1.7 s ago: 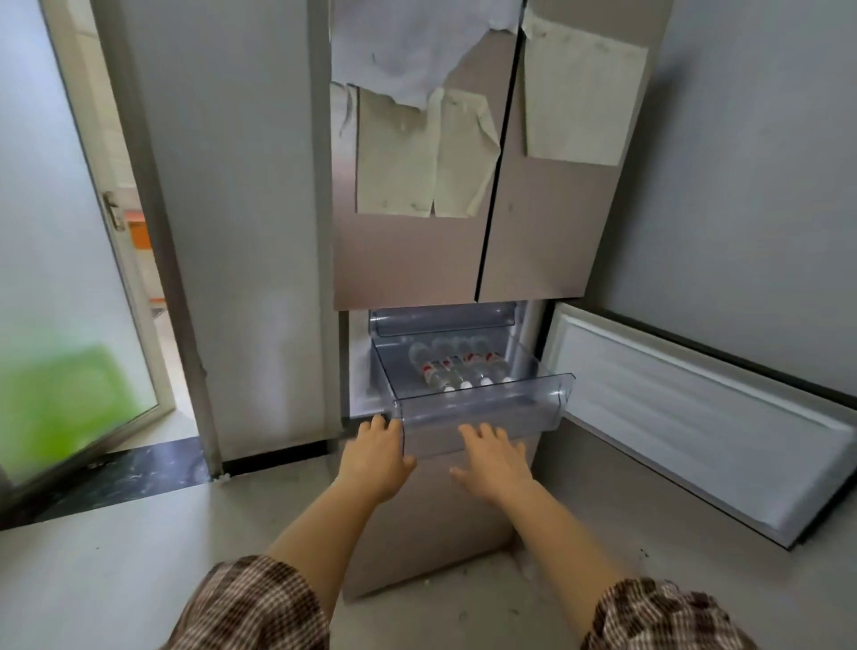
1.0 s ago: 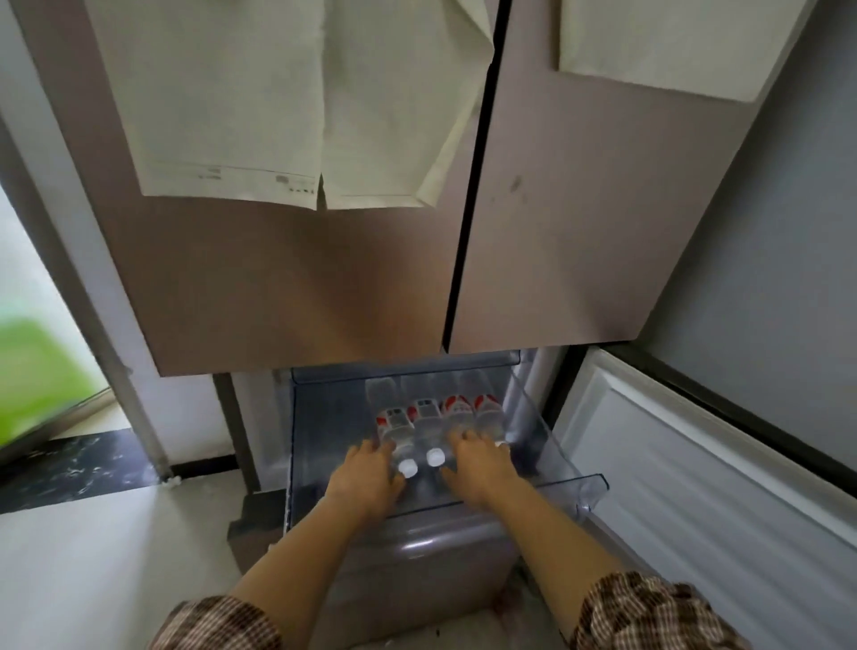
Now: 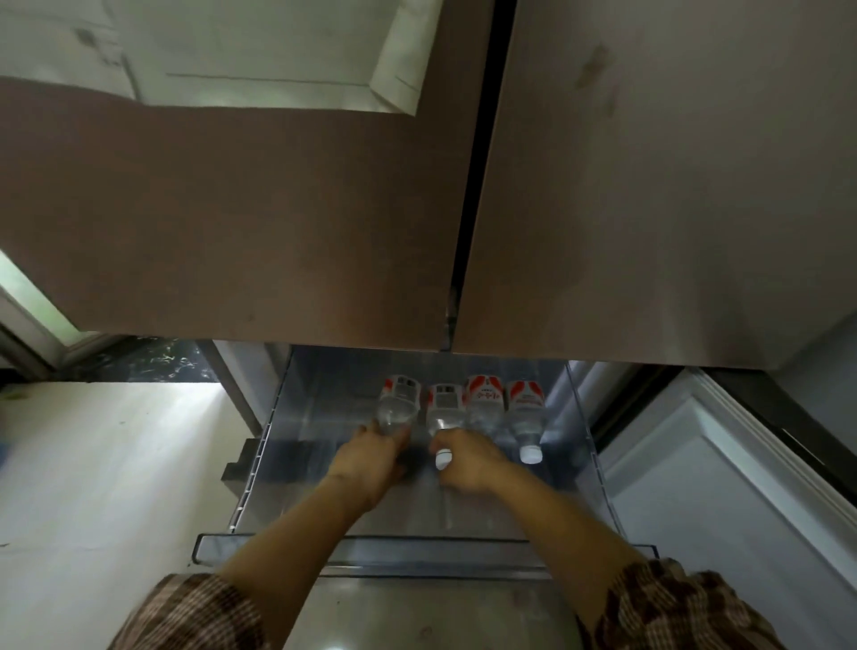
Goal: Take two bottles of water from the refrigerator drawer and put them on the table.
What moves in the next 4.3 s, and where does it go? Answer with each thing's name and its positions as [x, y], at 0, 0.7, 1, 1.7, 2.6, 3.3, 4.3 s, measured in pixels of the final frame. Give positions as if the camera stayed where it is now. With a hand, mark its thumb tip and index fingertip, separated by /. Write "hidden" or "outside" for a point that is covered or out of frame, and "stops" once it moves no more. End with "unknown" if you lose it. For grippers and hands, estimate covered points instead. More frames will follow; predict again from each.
clear water bottle with red label: [398, 406] [360, 443] [223, 454] hidden hidden hidden hidden
clear water bottle with red label: [446, 414] [418, 465] [320, 468] outside hidden hidden hidden
left hand: [407, 460]/[407, 432] [344, 445]/[339, 407] [173, 455]/[148, 422] unknown
right hand: [440, 470]/[429, 458] [409, 450]/[397, 430] [270, 441]/[270, 434] unknown

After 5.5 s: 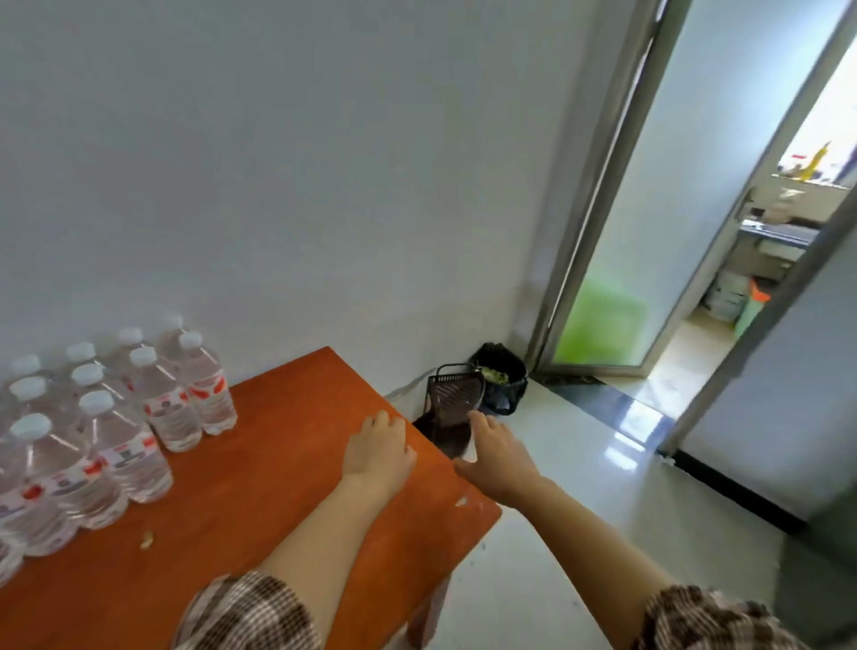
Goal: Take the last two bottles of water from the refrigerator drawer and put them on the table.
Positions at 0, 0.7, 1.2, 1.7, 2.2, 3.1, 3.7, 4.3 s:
left hand: [409, 437]/[400, 421] outside outside outside outside outside outside outside
right hand: [451, 457]/[469, 407] outside outside outside outside outside outside outside

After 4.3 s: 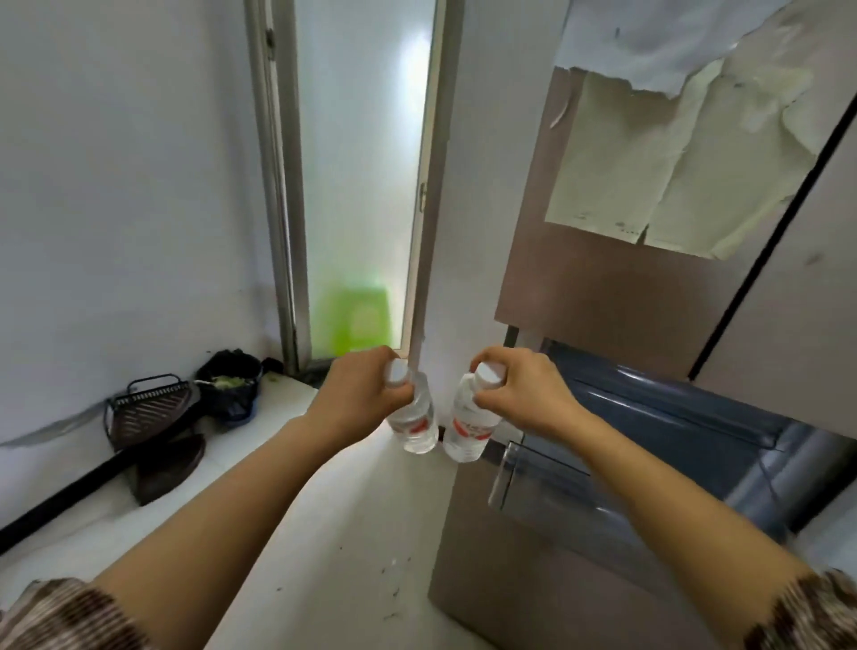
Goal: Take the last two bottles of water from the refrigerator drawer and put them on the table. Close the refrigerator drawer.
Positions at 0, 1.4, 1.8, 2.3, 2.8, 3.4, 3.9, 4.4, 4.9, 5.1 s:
clear water bottle with red label: [412, 411] outside outside outside outside outside outside hidden hidden hidden
clear water bottle with red label: [473, 418] outside outside outside outside outside outside hidden hidden hidden
left hand: [409, 379]/[396, 375] outside outside outside outside outside outside [119, 477]/[144, 451] [426, 523]/[444, 485] [511, 509]/[527, 468]
right hand: [477, 392]/[466, 367] outside outside outside outside outside outside [165, 508]/[219, 465] [483, 569]/[529, 530] [568, 555]/[610, 532]

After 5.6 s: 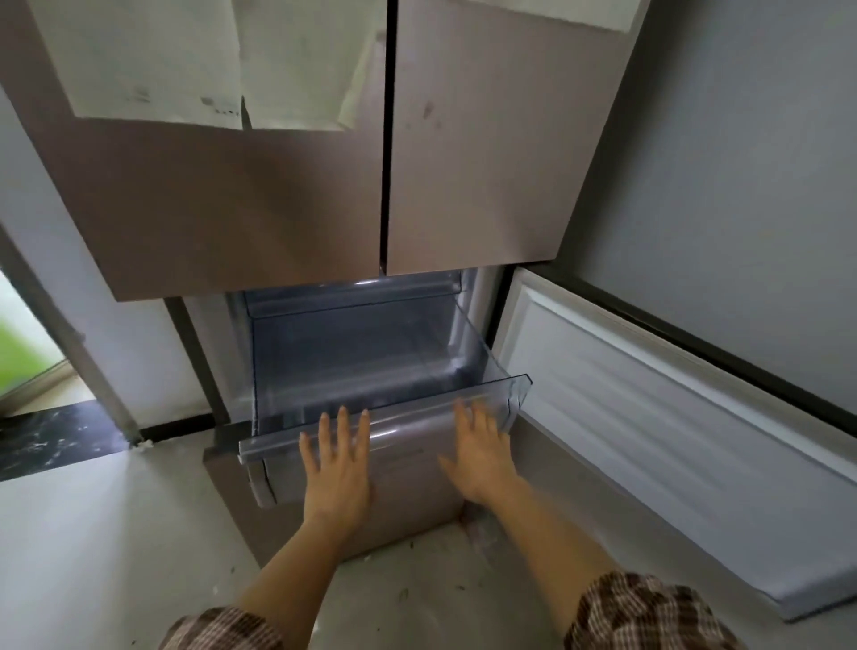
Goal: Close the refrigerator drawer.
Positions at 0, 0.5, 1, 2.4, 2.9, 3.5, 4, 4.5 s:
clear plastic refrigerator drawer: [375, 395] [384, 375] [364, 345] [355, 337] [355, 337] [355, 337] [355, 337] hidden
brown refrigerator door with white lining: [683, 436] [683, 436] [683, 436] [683, 436] [643, 462] [494, 487] [404, 449] [376, 384]
left hand: [364, 468]/[355, 406] [385, 468]/[357, 390] [359, 370]/[332, 319] [685, 374]/[669, 326] [721, 377]/[705, 353] [578, 442]/[562, 423] [417, 402]/[366, 383] [308, 350]/[288, 300]
right hand: [438, 449]/[459, 391] [430, 437]/[456, 372] [401, 367]/[418, 315] [716, 390]/[731, 339] [814, 435]/[775, 407] [624, 479]/[584, 396] [437, 389]/[414, 337] [351, 338]/[346, 278]

